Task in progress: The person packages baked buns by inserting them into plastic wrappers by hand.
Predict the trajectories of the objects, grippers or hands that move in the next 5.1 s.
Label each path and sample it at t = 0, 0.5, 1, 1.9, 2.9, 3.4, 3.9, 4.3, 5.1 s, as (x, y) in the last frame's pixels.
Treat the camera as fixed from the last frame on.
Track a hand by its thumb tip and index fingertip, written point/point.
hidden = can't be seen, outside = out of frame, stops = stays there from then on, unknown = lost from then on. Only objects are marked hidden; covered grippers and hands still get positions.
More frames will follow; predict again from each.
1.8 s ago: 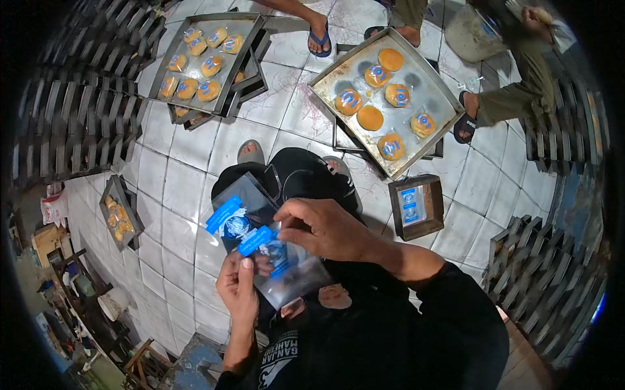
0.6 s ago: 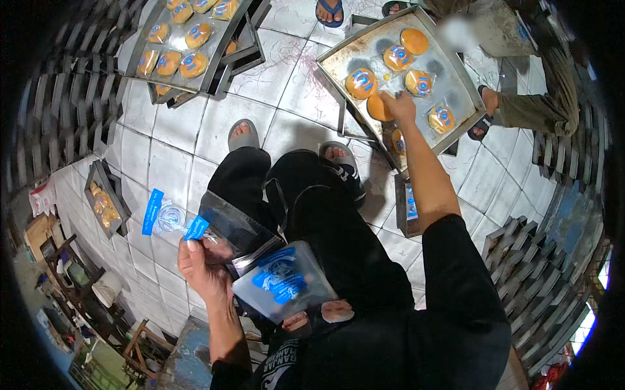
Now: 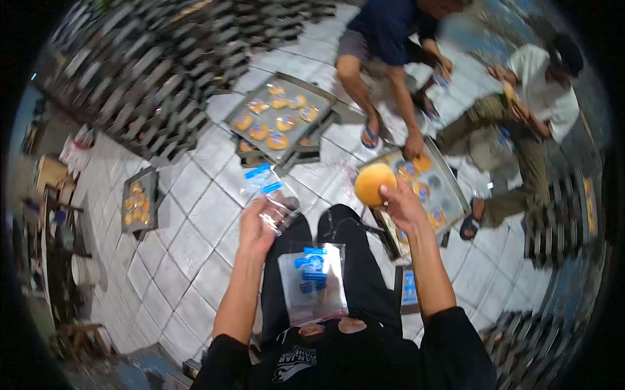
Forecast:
round golden bun: (375, 184) (291, 228) (269, 193) (256, 202) (305, 231) (295, 230) (403, 231) hidden hidden
clear wrapper with blue label: (267, 185) (301, 179) (293, 174) (271, 192) (317, 225) (299, 229) (405, 231) hidden hidden
left hand: (260, 195)/(266, 197) (263, 211)/(287, 209) (250, 208)/(263, 193) (213, 214)/(236, 199) (250, 208)/(263, 215) (257, 235)/(266, 238) (203, 243)/(199, 229) (110, 372)/(108, 370) outside
right hand: (382, 187)/(379, 173) (299, 248)/(289, 239) (279, 229)/(264, 210) (272, 302)/(286, 292) (271, 217)/(279, 217) (301, 246)/(308, 233) (393, 238)/(405, 226) (308, 206)/(307, 195) (303, 211)/(302, 200)

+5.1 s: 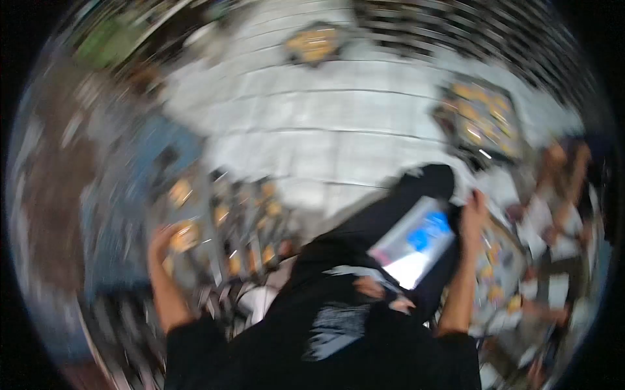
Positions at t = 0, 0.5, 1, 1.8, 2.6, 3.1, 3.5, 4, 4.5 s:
round golden bun: hidden hidden hidden (509, 268) (470, 253) (498, 225) (477, 199) (438, 181) (463, 166)
bun in clear wrapper: (185, 236) (482, 184) (478, 101) stops
clear wrapper with blue label: hidden hidden hidden (398, 230) (420, 167) (450, 157) (462, 177) (432, 161) (459, 165)
left hand: (175, 227)/(176, 228) (450, 142)/(455, 139) (442, 200)/(440, 189) (435, 244)/(449, 233) (478, 183)/(472, 188) (476, 155)/(476, 161) (481, 171)/(485, 185) (448, 157)/(463, 170) (461, 159)/(470, 159)
right hand: (469, 196)/(473, 190) (486, 219)/(495, 198) (463, 290)/(459, 293) (438, 272)/(450, 256) (470, 250)/(475, 258) (496, 233)/(516, 223) (476, 220)/(492, 201) (438, 206)/(455, 179) (466, 194)/(476, 165)

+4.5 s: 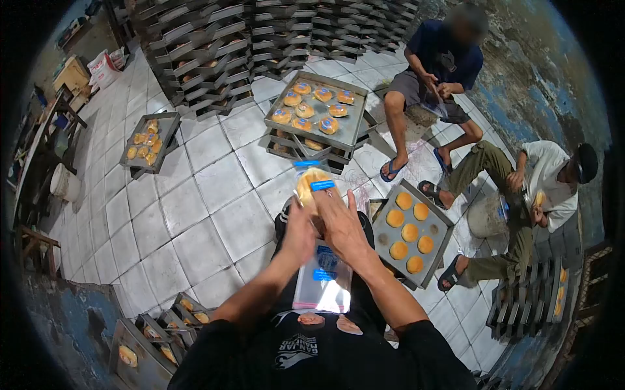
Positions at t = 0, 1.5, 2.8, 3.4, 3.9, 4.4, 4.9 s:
round golden bun: (313, 188) (309, 203) (380, 234) stops
round golden bun: (398, 251) (398, 251) (398, 251) (390, 246) (383, 211) (313, 215) (313, 191)
clear wrapper with blue label: (314, 181) (310, 203) (380, 233) stops
clear wrapper with blue label: hidden hidden (362, 191) (357, 171) (326, 176) (310, 178) (317, 190)
left hand: (301, 196)/(311, 187) (283, 200)/(285, 212) (327, 214)/(327, 216) (328, 195)/(326, 195) (317, 176)/(320, 181) (303, 190)/(324, 194) (299, 187)/(317, 178)
right hand: (324, 220)/(316, 192) (341, 201)/(344, 219) (389, 255)/(393, 254) (389, 242)/(397, 246) (376, 227)/(389, 206) (314, 244)/(311, 220) (323, 220)/(320, 201)

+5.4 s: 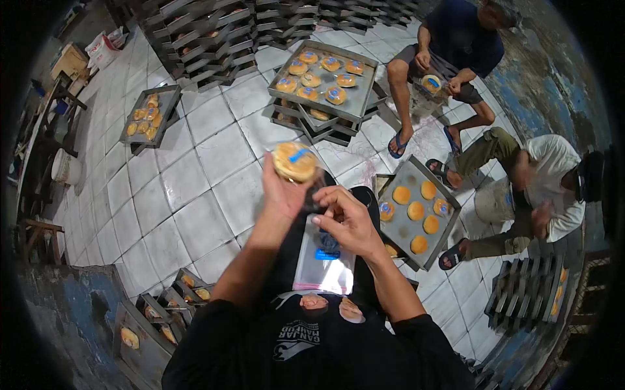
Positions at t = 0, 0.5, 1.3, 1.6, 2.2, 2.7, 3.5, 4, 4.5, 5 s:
round golden bun: (294, 162) (310, 172) (322, 205) (320, 208) (326, 219) (402, 221) stops
round golden bun: (419, 245) (419, 245) (419, 245) (419, 245) (419, 245) (419, 245) (414, 250) (416, 218) (368, 206) (316, 194)
clear wrapper with blue label: (295, 160) (310, 171) (322, 207) (320, 209) (326, 219) (403, 220) stops
clear wrapper with blue label: hidden hidden hidden hidden hidden hidden (329, 162) (311, 161) (330, 154) (309, 172)
left hand: (267, 153)/(295, 145) (286, 157)/(311, 154) (305, 157)/(316, 168) (299, 158)/(311, 171) (312, 200)/(311, 210) (314, 242)/(324, 233) (325, 174)/(322, 178) (330, 168)/(330, 172) (345, 158)/(349, 164) (304, 171)/(324, 174)
right hand: (316, 222)/(322, 218) (306, 219)/(318, 221) (346, 168)/(350, 179) (337, 172)/(342, 181) (341, 222)/(343, 209) (386, 246)/(399, 231) (422, 245)/(424, 254) (425, 217)/(423, 217) (375, 224)/(386, 210) (322, 216)/(324, 191)

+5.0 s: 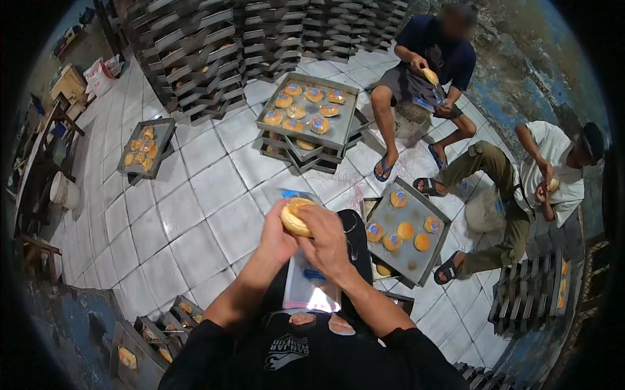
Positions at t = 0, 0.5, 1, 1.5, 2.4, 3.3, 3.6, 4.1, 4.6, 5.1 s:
round golden bun: (273, 117) (273, 117) (273, 117) (273, 117) (273, 117) (273, 117) (273, 118) (236, 133) (183, 198) (191, 202)
round golden bun: (299, 217) (300, 190) (281, 185) (300, 214) (299, 234) (420, 262) stops
bun in clear wrapper: (296, 111) (296, 111) (296, 111) (296, 111) (296, 111) (296, 111) (295, 111) (260, 120) (197, 177) (201, 181)
clear wrapper with blue label: (273, 116) (273, 116) (273, 116) (273, 116) (273, 116) (273, 116) (272, 118) (235, 131) (182, 197) (191, 202)
clear wrapper with blue label: (295, 199) (308, 188) (283, 183) (301, 213) (299, 234) (420, 262) stops
stack of clear wrappers with blue labels: (312, 283) (312, 283) (312, 283) (312, 283) (312, 283) (312, 283) (323, 269) (320, 265) (322, 268) (313, 268)
square metal baking tray: (309, 110) (309, 110) (309, 110) (309, 110) (309, 110) (309, 110) (309, 112) (275, 121) (206, 167) (209, 173)
left hand: (286, 197)/(304, 198) (286, 189)/(300, 185) (257, 175)/(283, 169) (266, 194)/(291, 192) (272, 224)/(275, 234) (294, 141)/(297, 147) (307, 128)/(310, 137) (266, 145)/(269, 146) (218, 189)/(221, 186) (226, 176)/(224, 176)
right hand: (302, 235)/(301, 211) (301, 223)/(297, 197) (293, 269)/(295, 264) (305, 235)/(310, 222) (315, 239)/(318, 245) (385, 240)/(388, 235) (349, 226)/(365, 213) (346, 219)/(357, 208) (340, 223)/(351, 214) (320, 223)/(328, 211)

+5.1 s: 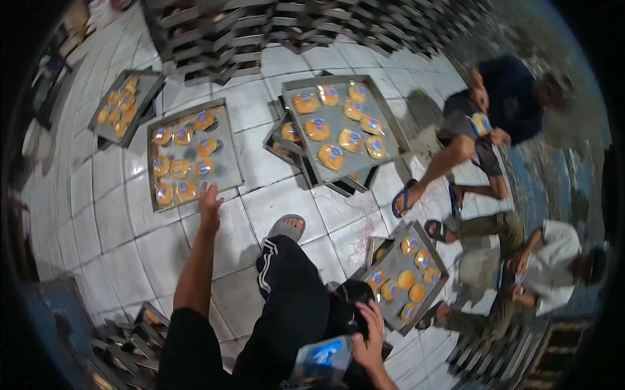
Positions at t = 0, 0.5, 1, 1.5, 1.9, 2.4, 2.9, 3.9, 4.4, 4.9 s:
round golden bun: (405, 280) (405, 280) (405, 280) (405, 280) (405, 278) (434, 283) (405, 372) (340, 351) (367, 339) (321, 318)
clear wrapper with blue label: hidden hidden (370, 317) (358, 297) (345, 298) (374, 279) (373, 309) (337, 326) (370, 335) (347, 346)
left hand: (215, 188)/(212, 183) (309, 373)/(325, 367) (359, 342)/(359, 337) (360, 310)/(354, 309) (347, 313)/(343, 303) (366, 298)/(362, 297) (371, 312)/(377, 307) (326, 339)/(351, 326) (331, 331)/(368, 313) (293, 316)/(326, 298)
right hand: (352, 332)/(361, 310) (355, 377)/(365, 361) (368, 342)/(370, 342) (369, 283)/(367, 284) (408, 271)/(412, 275) (436, 285)/(433, 276) (388, 384)/(402, 382) (329, 378)/(343, 366) (351, 378)/(359, 373) outside

